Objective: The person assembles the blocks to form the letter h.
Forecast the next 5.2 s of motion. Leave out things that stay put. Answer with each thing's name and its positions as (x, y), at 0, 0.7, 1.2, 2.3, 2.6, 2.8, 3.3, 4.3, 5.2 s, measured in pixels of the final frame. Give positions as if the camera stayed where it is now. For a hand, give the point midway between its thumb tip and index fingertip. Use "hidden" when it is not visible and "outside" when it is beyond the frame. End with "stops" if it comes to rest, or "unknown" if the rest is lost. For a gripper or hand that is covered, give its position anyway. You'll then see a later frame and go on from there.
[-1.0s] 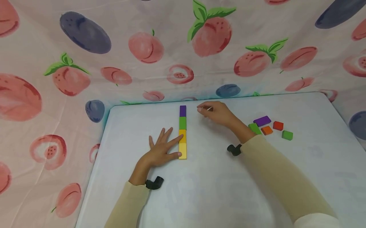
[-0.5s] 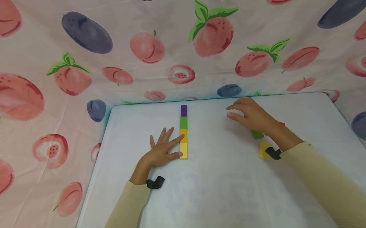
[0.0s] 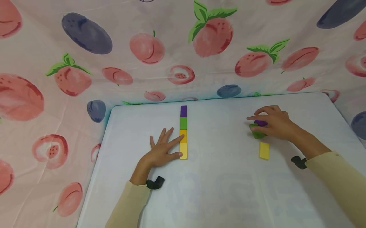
long green rectangular block: (256, 132) (256, 132) (256, 131) (256, 133) (253, 133) (249, 133) (243, 134) (226, 141) (218, 147)
right hand: (250, 125) (255, 130) (255, 131) (255, 129) (250, 128) (247, 127) (240, 127) (223, 134) (217, 143)

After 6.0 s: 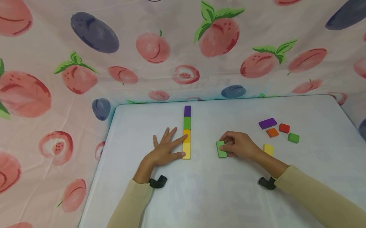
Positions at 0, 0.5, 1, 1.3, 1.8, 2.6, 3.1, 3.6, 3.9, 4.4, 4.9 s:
right hand: (221, 146) (221, 146) (222, 147) (222, 147) (222, 147) (222, 146) (236, 141) (259, 145) (266, 148) (267, 152) (266, 152)

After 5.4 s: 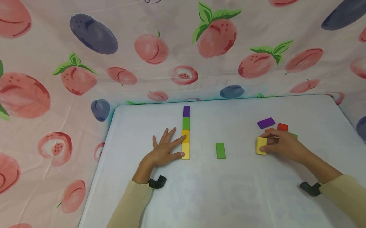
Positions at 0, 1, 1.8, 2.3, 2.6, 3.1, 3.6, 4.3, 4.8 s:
yellow rectangular block: (261, 146) (232, 135) (221, 132) (218, 133) stops
right hand: (259, 144) (233, 131) (223, 129) (220, 131) stops

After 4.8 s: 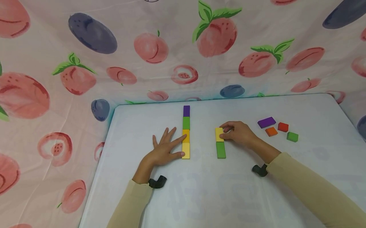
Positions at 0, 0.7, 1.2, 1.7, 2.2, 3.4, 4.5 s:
right hand: (221, 132) (220, 132) (221, 132) (221, 132) (230, 124) (272, 121) (263, 118)

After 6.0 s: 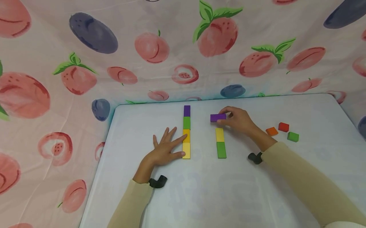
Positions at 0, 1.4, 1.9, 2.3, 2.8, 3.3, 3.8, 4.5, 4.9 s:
purple rectangular block: (218, 118) (199, 117) stops
right hand: (219, 118) (200, 117) (202, 116) (208, 117) stops

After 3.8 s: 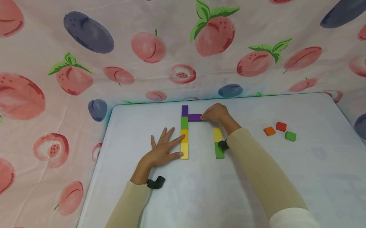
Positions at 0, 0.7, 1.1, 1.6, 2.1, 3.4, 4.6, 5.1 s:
right hand: (204, 118) (203, 118) (204, 117) (204, 117) (210, 113) (267, 126) (268, 132) (269, 133)

